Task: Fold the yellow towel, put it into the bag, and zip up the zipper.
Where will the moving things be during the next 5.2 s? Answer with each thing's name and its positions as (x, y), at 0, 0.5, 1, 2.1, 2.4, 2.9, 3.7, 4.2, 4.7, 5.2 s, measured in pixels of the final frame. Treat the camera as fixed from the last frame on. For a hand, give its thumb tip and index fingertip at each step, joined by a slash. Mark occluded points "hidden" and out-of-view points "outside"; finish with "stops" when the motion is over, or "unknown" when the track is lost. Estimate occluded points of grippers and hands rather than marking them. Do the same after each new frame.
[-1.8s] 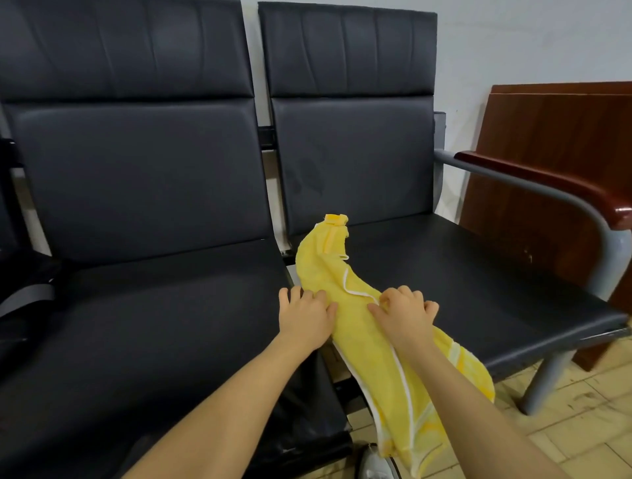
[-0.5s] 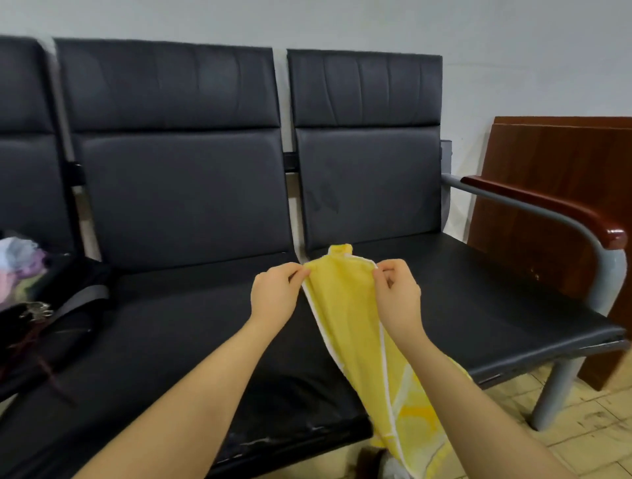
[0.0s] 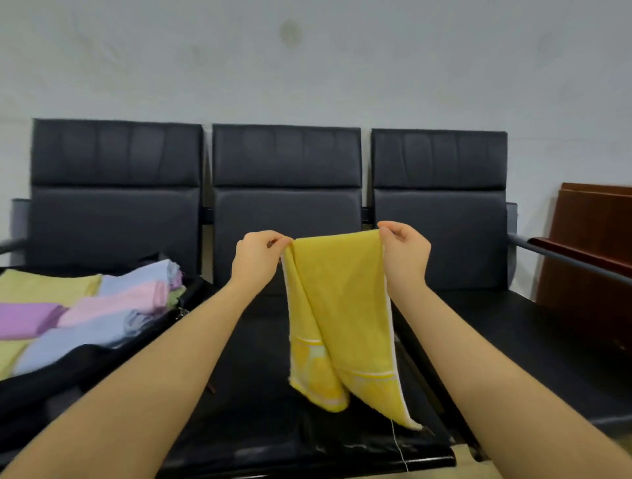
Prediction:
yellow patterned towel: (342, 314) (293, 292) (286, 285) (283, 301) (281, 297) (290, 320) (298, 247) (300, 350) (302, 360) (305, 357)
left hand: (287, 236)/(289, 241) (204, 198)/(206, 184) (177, 189)/(170, 177) (158, 209)/(169, 215) (160, 192)/(158, 199) (174, 209)/(173, 217) (208, 231)/(210, 234) (211, 316)/(207, 323) (232, 341)/(226, 336) (263, 331)/(257, 313)
right hand: (383, 230)/(378, 223) (382, 192)/(388, 172) (395, 183)/(404, 170) (392, 197)/(387, 194) (399, 187)/(393, 189) (401, 201)/(397, 210) (383, 220)/(378, 225) (384, 303)/(381, 313) (363, 315)/(364, 323) (345, 319)/(351, 307)

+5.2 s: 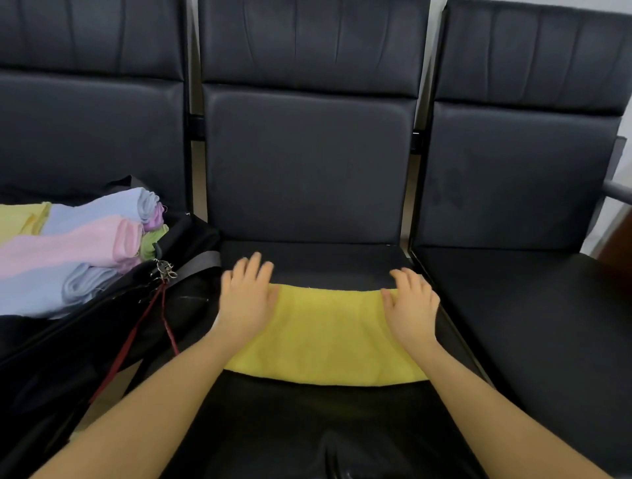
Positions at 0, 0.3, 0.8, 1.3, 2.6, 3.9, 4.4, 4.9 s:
yellow patterned towel: (328, 334) (325, 346) (326, 363) (300, 358) (335, 361) (326, 351) (332, 356) (339, 360)
left hand: (273, 295)/(265, 272) (296, 346)/(286, 315) (244, 364)/(238, 323) (234, 314)/(229, 284) (314, 359)/(308, 334) (320, 386)/(312, 388) (311, 372)/(301, 360) (298, 342)/(285, 334)
right hand: (385, 289)/(393, 272) (354, 348)/(357, 317) (354, 355)/(352, 327) (306, 360)/(309, 329) (348, 335)/(355, 317) (345, 380)/(343, 371) (352, 363)/(360, 374) (369, 358)/(377, 356)

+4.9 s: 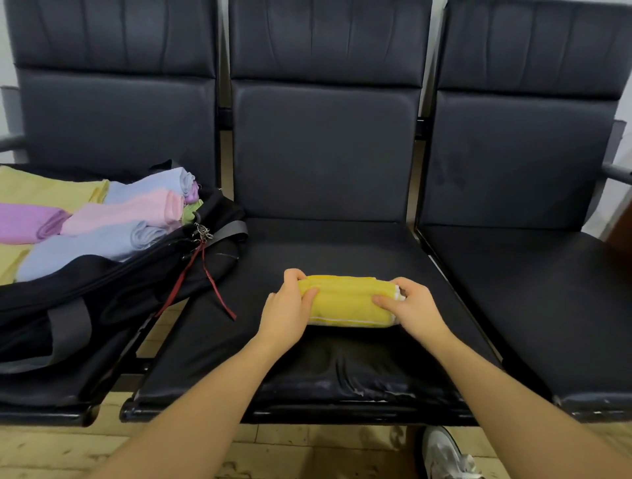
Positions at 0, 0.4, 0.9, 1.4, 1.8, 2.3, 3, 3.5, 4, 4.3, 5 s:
yellow patterned towel: (348, 300) (341, 299) (339, 305) (329, 298) (298, 265) (204, 231) (112, 206) (91, 208) (95, 254) (85, 261) (87, 248)
left hand: (314, 285)/(303, 280) (309, 270)/(292, 265) (309, 274)/(300, 276) (301, 272)/(289, 268) (250, 237)/(233, 228) (132, 195)/(121, 192) (34, 158)/(31, 168) (2, 133)/(5, 150) (24, 186)/(32, 191) (31, 184)/(42, 193) outside
right hand: (373, 299)/(380, 298) (369, 279)/(385, 278) (358, 286)/(376, 282) (354, 278)/(368, 280) (326, 240)/(343, 244) (220, 193)/(240, 196) (99, 145)/(108, 146) (74, 134)/(87, 139) (75, 175)/(95, 180) (51, 180)/(78, 191) (1, 166)/(25, 185)

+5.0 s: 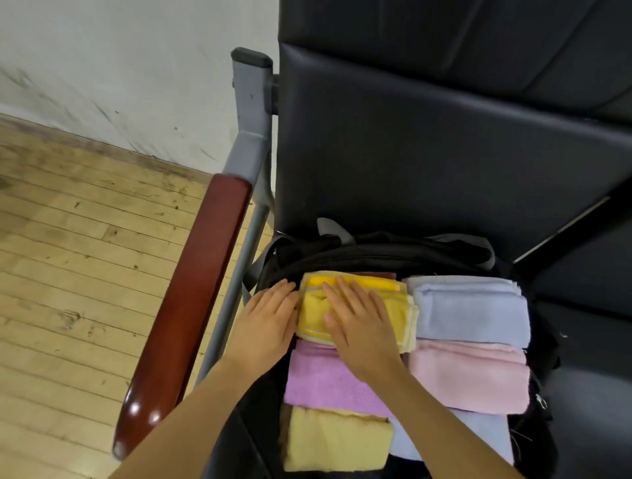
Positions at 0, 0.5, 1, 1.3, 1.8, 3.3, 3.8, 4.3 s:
yellow patterned towel: (354, 311) (357, 310) (356, 308) (353, 313) (366, 334) stops
black duffel bag: (395, 375) (392, 370) (392, 369) (392, 367) (393, 375) (401, 362) (409, 357) (408, 357)
left hand: (294, 310)/(299, 293) (274, 305)/(274, 301) (278, 279)/(273, 274) (285, 265)/(284, 267) (303, 288)/(299, 286) (419, 253)/(416, 230) (461, 249)/(456, 227) (473, 263)/(452, 251)
right hand: (330, 304)/(328, 290) (328, 314)/(330, 281) (323, 313)/(326, 279) (314, 314)/(313, 280) (350, 298)/(351, 283) (433, 266)/(430, 257) (509, 236)/(492, 233) (506, 271)/(497, 266)

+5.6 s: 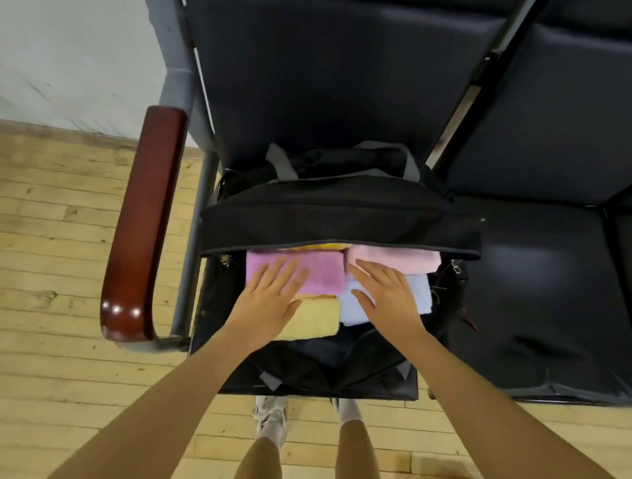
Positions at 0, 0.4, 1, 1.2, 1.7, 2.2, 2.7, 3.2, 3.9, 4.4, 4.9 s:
black duffel bag: (338, 267) (338, 267) (337, 270) (332, 272) (328, 269) (325, 259) (329, 258) (329, 250) (329, 251) (335, 249) (327, 252)
left hand: (295, 301)/(294, 274) (240, 340)/(228, 312) (236, 336)/(240, 332) (237, 321)/(238, 316) (240, 250)/(243, 247) (288, 244)/(287, 245) (314, 249)/(315, 247) (299, 225)/(295, 223) (473, 254)/(464, 234) (452, 247)/(448, 228) (453, 245)/(447, 243)
right hand: (355, 287)/(350, 269) (291, 329)/(287, 302) (289, 325)/(286, 301) (296, 323)/(290, 327) (333, 272)/(334, 273) (328, 251)/(330, 251) (392, 258)/(393, 260) (363, 225)/(363, 224) (481, 250)/(478, 240) (462, 264)/(458, 255) (457, 268)/(457, 265)

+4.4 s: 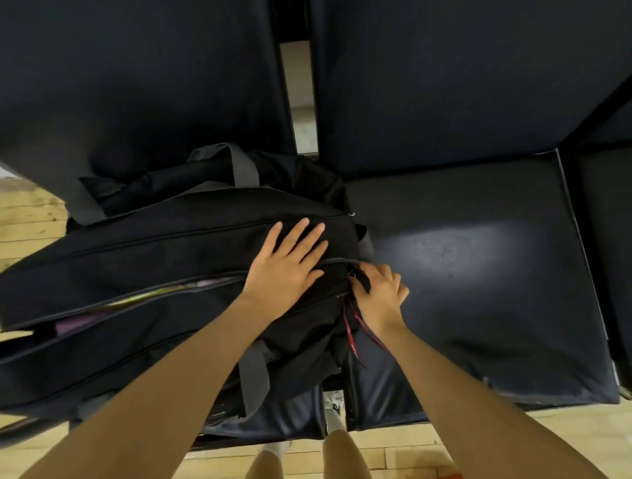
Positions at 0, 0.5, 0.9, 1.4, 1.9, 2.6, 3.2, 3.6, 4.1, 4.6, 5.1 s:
black duffel bag: (188, 291) (189, 291) (186, 292) (183, 300) (200, 305) (206, 292) (195, 294) (194, 295) (181, 301) (162, 304) (148, 316)
left hand: (318, 267)/(320, 238) (337, 255)/(327, 255) (339, 247)/(329, 247) (367, 273)/(363, 253) (353, 248)/(348, 254) (342, 214)/(335, 219) (323, 210)/(311, 218) (323, 210)/(309, 217) (333, 231)/(319, 230) (250, 253)/(242, 260) (243, 263)/(238, 270)
right hand: (354, 275)/(353, 261) (354, 278)/(358, 273) (381, 273)/(380, 275) (394, 257)/(392, 254) (384, 234)/(389, 237) (367, 235)/(363, 236) (355, 214)/(370, 199) (337, 243)/(341, 231) (370, 238)/(371, 249) (379, 238)/(382, 252) (283, 295)/(306, 274)

